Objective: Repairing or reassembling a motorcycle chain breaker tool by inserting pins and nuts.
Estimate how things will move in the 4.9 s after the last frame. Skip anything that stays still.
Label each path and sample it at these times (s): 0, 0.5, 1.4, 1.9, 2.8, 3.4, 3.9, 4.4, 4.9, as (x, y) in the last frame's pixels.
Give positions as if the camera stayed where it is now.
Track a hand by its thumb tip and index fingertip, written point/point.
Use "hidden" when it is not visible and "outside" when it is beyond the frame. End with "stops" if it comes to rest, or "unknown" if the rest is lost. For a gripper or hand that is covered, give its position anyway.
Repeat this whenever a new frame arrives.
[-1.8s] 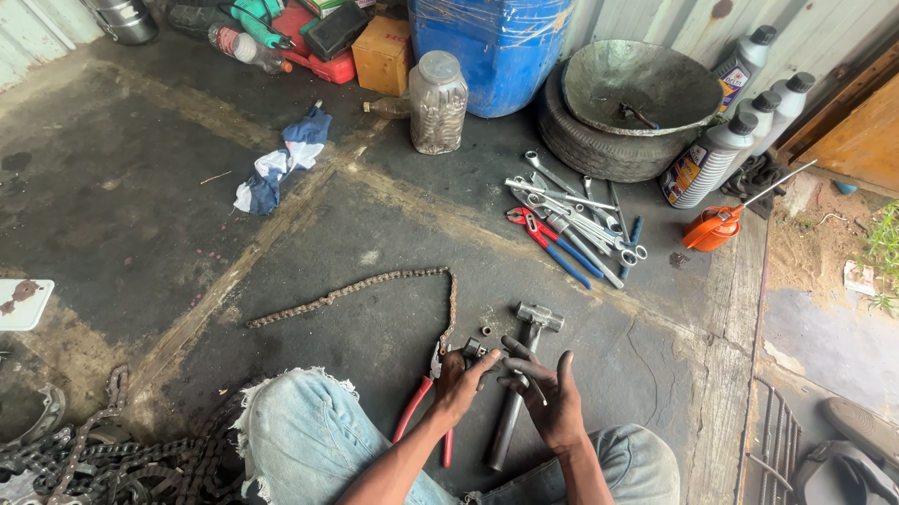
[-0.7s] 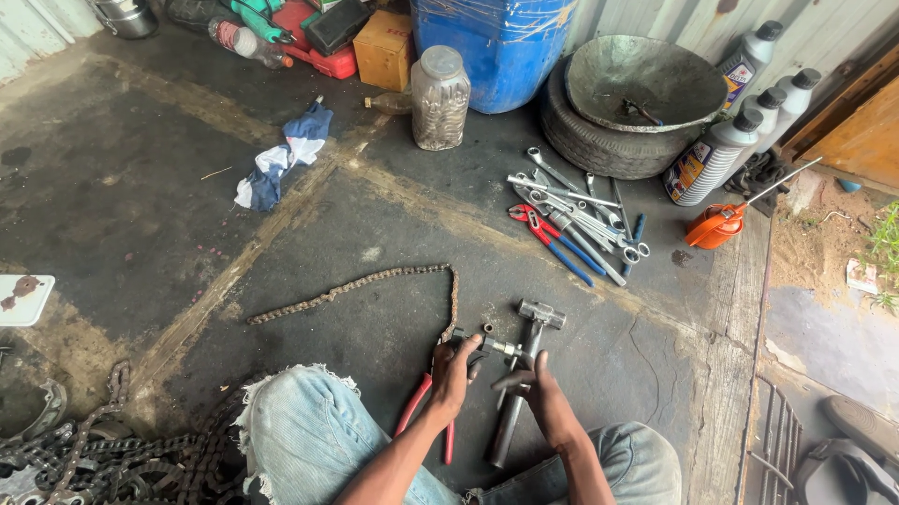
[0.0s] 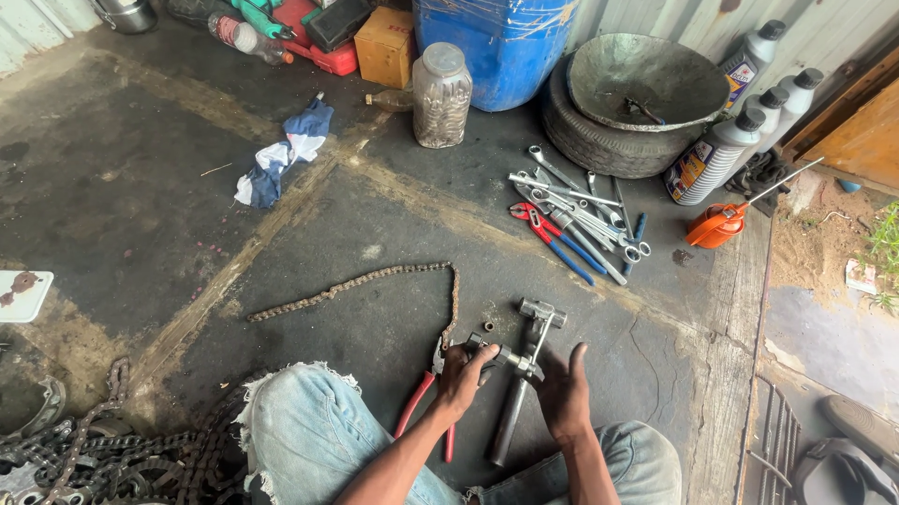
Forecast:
left hand: (495, 346)/(489, 367) (492, 344)/(484, 366) (506, 358)/(488, 372) (512, 361)/(498, 376) (515, 368)/(503, 369) (514, 361)/(503, 363) (510, 361)/(498, 365) (516, 365)/(505, 366) (507, 361)/(479, 367)
right hand: (584, 345)/(530, 336) (592, 352)/(524, 354) (547, 351)/(506, 364) (592, 344)/(526, 340) (577, 344)/(521, 349) (587, 351)/(522, 364) (555, 348)/(510, 363) (602, 349)/(536, 341) (581, 352)/(519, 375)

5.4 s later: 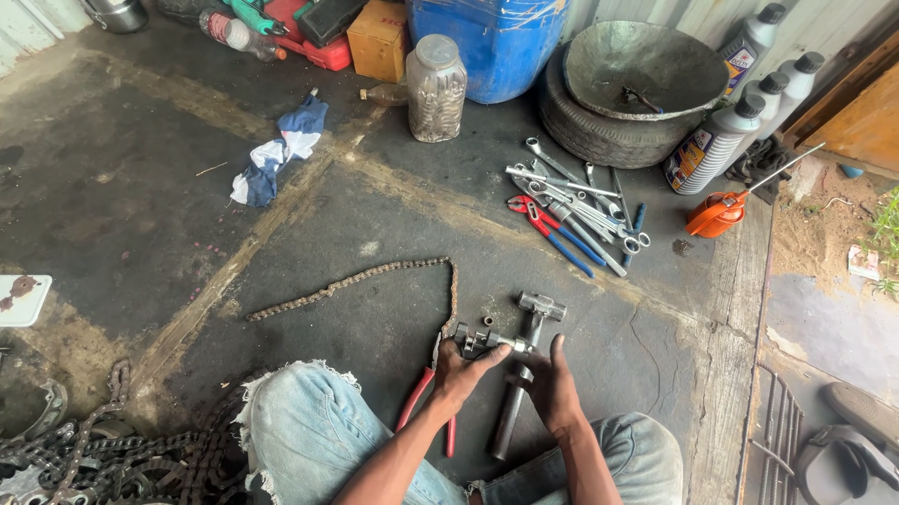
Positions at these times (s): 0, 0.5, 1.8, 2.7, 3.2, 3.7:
left hand: (507, 353)/(490, 363) (513, 355)/(499, 359) (512, 352)/(500, 356) (467, 321)/(485, 353) (467, 315)/(482, 349) (469, 311)/(480, 342)
right hand: (561, 336)/(510, 346) (592, 338)/(528, 328) (596, 340)/(534, 328) (574, 336)/(529, 326) (531, 339)/(535, 321) (527, 340)/(525, 326)

